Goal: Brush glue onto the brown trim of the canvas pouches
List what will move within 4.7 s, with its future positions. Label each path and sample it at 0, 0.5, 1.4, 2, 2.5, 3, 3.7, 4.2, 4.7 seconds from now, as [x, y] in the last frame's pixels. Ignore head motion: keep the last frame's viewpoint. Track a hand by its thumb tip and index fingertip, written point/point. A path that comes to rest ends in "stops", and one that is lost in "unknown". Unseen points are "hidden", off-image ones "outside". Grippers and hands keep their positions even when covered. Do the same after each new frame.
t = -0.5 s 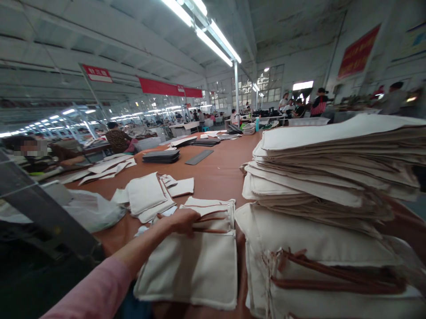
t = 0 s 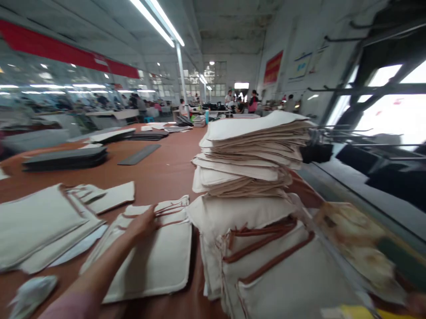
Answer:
canvas pouch with brown trim: [148, 257] [169, 236] stops
canvas pouch with brown trim: [293, 284] [293, 284] [298, 284] [310, 299] outside outside [328, 315] [325, 303] outside
left hand: [159, 222]/[161, 207] [235, 250]/[236, 237] [309, 244]/[303, 241] [338, 247]/[336, 254] [413, 297]/[396, 296] outside outside outside [345, 218]/[316, 254]

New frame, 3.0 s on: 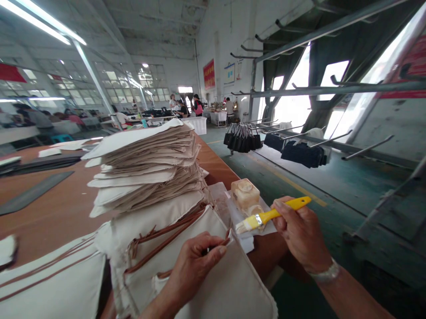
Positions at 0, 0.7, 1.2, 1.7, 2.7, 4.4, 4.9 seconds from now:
yellow-handled glue brush: [272, 214] [284, 233] [302, 216] [325, 218] [235, 230] [260, 273] [282, 240]
canvas pouch with brown trim: [220, 288] [173, 282] [164, 276] [167, 301] [192, 313] outside hidden
left hand: [227, 248]/[229, 254] [234, 291]/[237, 274] [233, 265]/[226, 261] [172, 206]/[170, 239] [210, 260]/[210, 258] [205, 290]/[209, 296] outside
right hand: [274, 204]/[272, 215] [275, 216]/[277, 229] [310, 201]/[305, 211] [321, 211]/[324, 225] [239, 215]/[242, 222] [253, 269]/[256, 281] unknown

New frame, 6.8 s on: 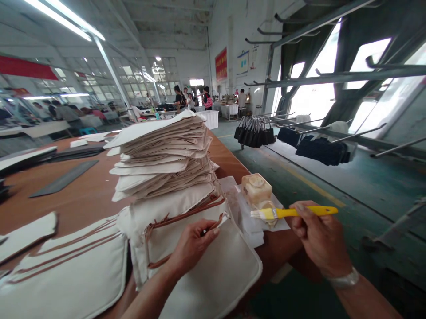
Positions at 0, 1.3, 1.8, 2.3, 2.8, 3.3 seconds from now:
yellow-handled glue brush: [293, 213] [283, 236] [333, 224] [359, 223] [274, 221] [255, 210]
canvas pouch with brown trim: [212, 269] [173, 273] [190, 266] [188, 282] [204, 270] [216, 283]
left hand: [220, 229]/[222, 229] [225, 270]/[230, 265] [233, 261]/[227, 260] [195, 190]/[195, 222] [214, 218]/[213, 222] [228, 235]/[231, 232]
right hand: [301, 206]/[295, 209] [280, 219]/[280, 230] [316, 214]/[312, 220] [376, 212]/[372, 224] [276, 214]/[281, 221] [258, 197]/[261, 207]

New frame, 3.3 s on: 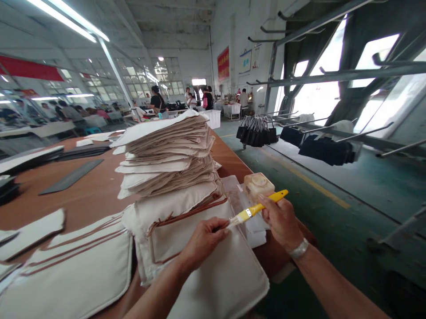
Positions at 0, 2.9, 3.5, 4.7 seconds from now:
yellow-handled glue brush: [257, 208] hidden [278, 201] [266, 213]
canvas pouch with brown trim: [218, 279] [35, 309] stops
canvas pouch with brown trim: [180, 235] [180, 235] [221, 225] [216, 277]
left hand: [231, 232]/[234, 230] [202, 221]/[202, 217] [214, 204]/[215, 207] [222, 238]/[227, 231]

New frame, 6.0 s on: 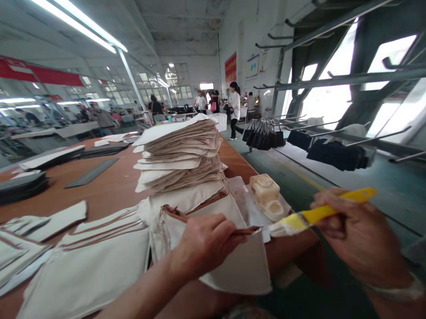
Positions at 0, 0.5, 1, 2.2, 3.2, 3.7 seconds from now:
yellow-handled glue brush: [321, 213] [343, 222] hidden [279, 235] [249, 226] [237, 227]
canvas pouch with brown trim: [220, 253] [184, 252] [183, 265] [176, 291] [186, 292] [190, 289]
left hand: [242, 237]/[235, 237] [201, 199]/[198, 216] [190, 223]/[189, 220] [182, 261]/[183, 264] [211, 250]/[211, 252] [213, 254]/[211, 254]
right hand: [310, 200]/[311, 206] [348, 209]/[353, 217] unknown

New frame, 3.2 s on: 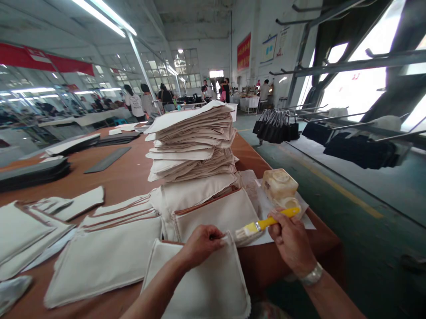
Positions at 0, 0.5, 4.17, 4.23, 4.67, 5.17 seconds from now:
yellow-handled glue brush: [266, 223] [253, 224] [330, 206] [329, 205] [333, 207] [338, 208]
canvas pouch with brown trim: [198, 284] [203, 282] [123, 191] stops
canvas pouch with brown trim: [216, 218] [216, 218] [216, 218] [216, 218] [226, 215] [224, 227]
left hand: [223, 244]/[222, 245] [227, 248]/[224, 249] [217, 200]/[221, 197] [219, 198]/[222, 197] [217, 203]/[219, 205] [222, 208]/[224, 210]
right hand: [271, 211]/[272, 218] [260, 210]/[260, 220] [334, 199]/[329, 211] [334, 200]/[328, 208] unknown

